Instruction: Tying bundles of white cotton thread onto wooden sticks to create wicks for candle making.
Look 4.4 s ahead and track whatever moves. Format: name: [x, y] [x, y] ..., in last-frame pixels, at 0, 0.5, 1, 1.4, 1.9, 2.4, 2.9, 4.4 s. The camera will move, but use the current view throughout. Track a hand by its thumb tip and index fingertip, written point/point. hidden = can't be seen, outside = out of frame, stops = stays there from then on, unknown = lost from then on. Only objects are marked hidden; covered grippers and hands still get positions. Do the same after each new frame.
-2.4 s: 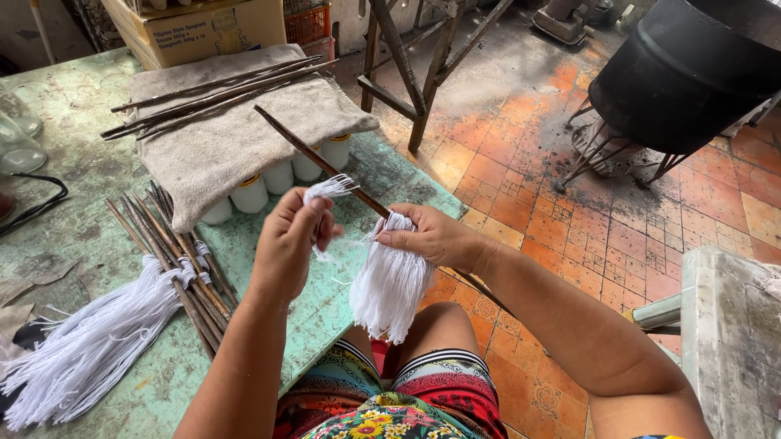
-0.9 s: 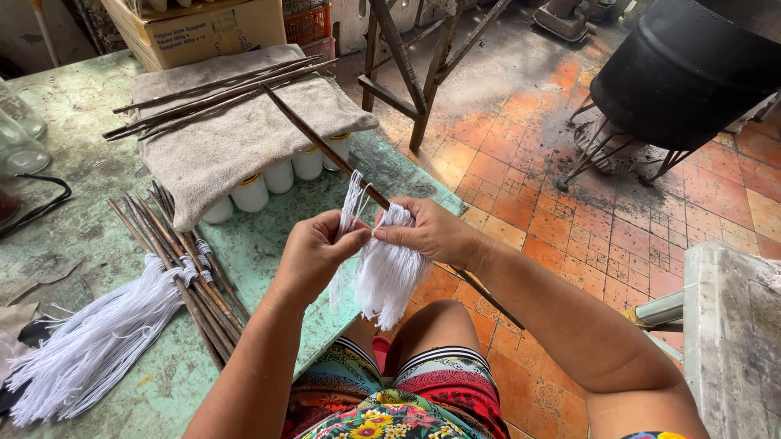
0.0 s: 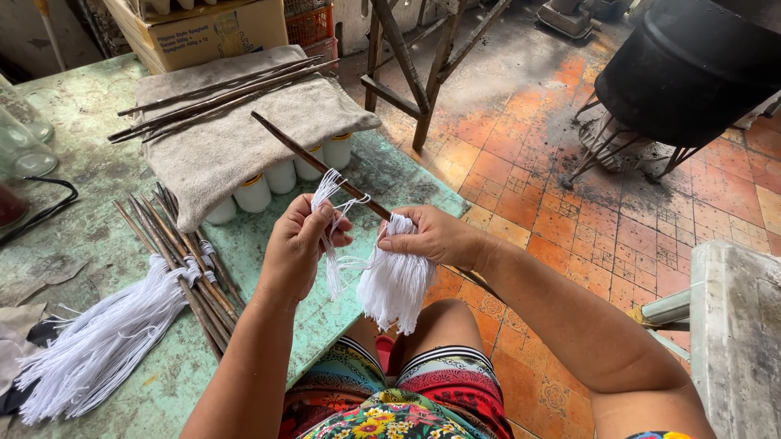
long dark wooden stick: [377, 209] [375, 210] [371, 210] [371, 205] [389, 198] [386, 201] [384, 211] [375, 203]
thin bunch of white cotton threads: [325, 213] [339, 221] [318, 212] [335, 231] [337, 224] [346, 222] [311, 193] [318, 212]
left hand: [327, 206]/[330, 208] [369, 238]/[366, 232] [326, 200]/[330, 203] [364, 233]/[361, 229] [363, 231]/[362, 227] [373, 237]/[368, 232] [317, 191]/[327, 198] [337, 208]/[338, 217]
right hand: [380, 241]/[377, 236] [379, 238]/[376, 234] [378, 244]/[375, 238] [380, 231]/[377, 217] [379, 223]/[377, 216] [376, 233]/[374, 220] [382, 239]/[378, 227] [381, 224]/[373, 207]

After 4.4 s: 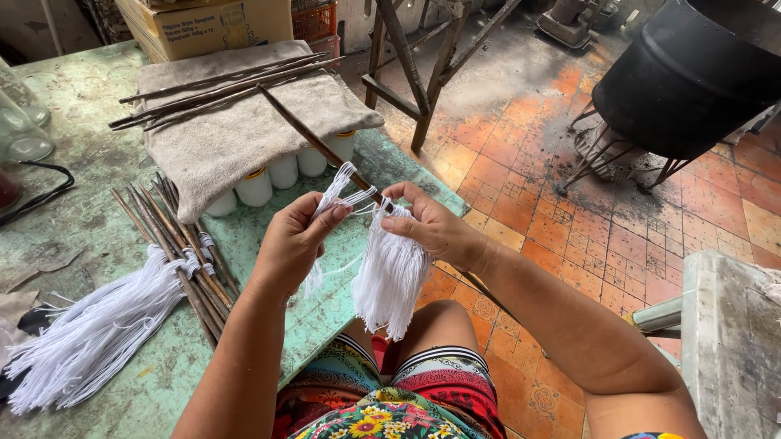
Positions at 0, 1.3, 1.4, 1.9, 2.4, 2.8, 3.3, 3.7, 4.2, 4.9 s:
thin bunch of white cotton threads: [325, 207] [337, 211] [337, 210] [324, 194] [338, 208] [335, 206] [340, 209] [340, 209] [341, 212] [324, 189]
left hand: [343, 204]/[344, 214] [360, 224]/[364, 221] [354, 219]/[362, 217] [348, 206]/[351, 216] [362, 223]/[358, 223] [353, 207]/[355, 212] [375, 224]/[370, 206] [366, 224]/[366, 216] [367, 229]/[365, 219] [335, 180]/[339, 186]
right hand: [387, 222]/[379, 205] [375, 217]/[375, 213] [374, 221]/[371, 216] [374, 226]/[373, 221] [375, 229]/[369, 221] [371, 225]/[367, 216] [378, 220]/[374, 216] [385, 212]/[382, 214] [381, 220]/[380, 214] [380, 225]/[381, 220]

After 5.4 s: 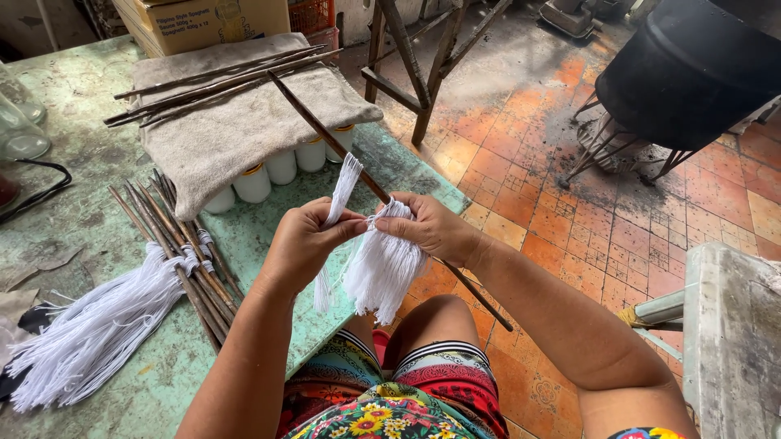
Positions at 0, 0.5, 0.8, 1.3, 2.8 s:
left hand: [371, 227]/[366, 221] [352, 197]/[354, 202] [353, 208]/[359, 214] [367, 223]/[358, 216] [362, 213]/[356, 210]

